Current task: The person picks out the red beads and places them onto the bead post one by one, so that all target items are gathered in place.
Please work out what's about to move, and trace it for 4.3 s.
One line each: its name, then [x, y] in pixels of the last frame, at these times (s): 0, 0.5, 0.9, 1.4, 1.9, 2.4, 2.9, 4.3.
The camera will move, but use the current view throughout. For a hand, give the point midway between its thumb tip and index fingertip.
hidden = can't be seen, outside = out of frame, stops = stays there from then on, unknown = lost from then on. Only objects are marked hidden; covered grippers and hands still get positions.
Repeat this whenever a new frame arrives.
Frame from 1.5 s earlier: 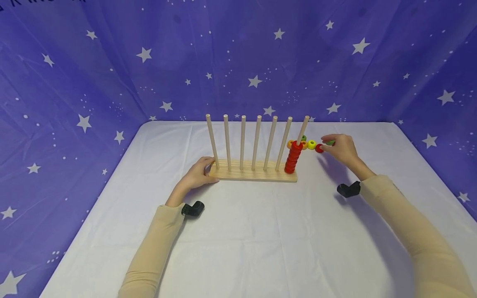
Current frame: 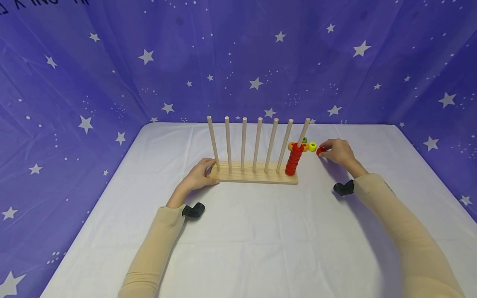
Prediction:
red wooden bead: [320, 151] [322, 152] [326, 151] [327, 150] [325, 149] [325, 146] [323, 143] [321, 119]
right hand: [320, 151] [322, 152] [326, 150] [326, 150] [325, 150] [323, 146] [322, 144] [321, 119]

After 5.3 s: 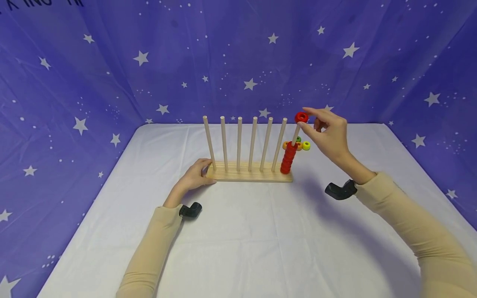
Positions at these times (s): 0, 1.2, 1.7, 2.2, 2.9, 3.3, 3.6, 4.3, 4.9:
red wooden bead: [301, 118] [296, 131] [295, 137] [294, 141] stops
right hand: [301, 116] [296, 131] [295, 137] [294, 141] [297, 147] [302, 146] [301, 144] [294, 148] [293, 151]

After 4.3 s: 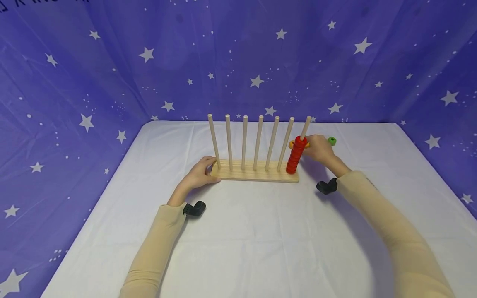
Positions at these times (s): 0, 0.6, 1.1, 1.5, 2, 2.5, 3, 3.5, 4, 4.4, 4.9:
red wooden bead: hidden hidden [304, 151] [309, 150] [317, 148] [320, 145] [321, 138] [320, 131] [319, 125] [318, 119] [311, 115]
right hand: [301, 147] [300, 151] [302, 154] [308, 152] [317, 147] [319, 145] [320, 138] [320, 131] [320, 125] [318, 119] [312, 115]

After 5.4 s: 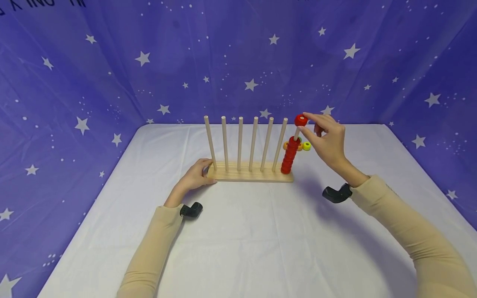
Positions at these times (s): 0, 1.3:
red wooden bead: [300, 120] [297, 132]
right hand: [302, 120] [297, 132]

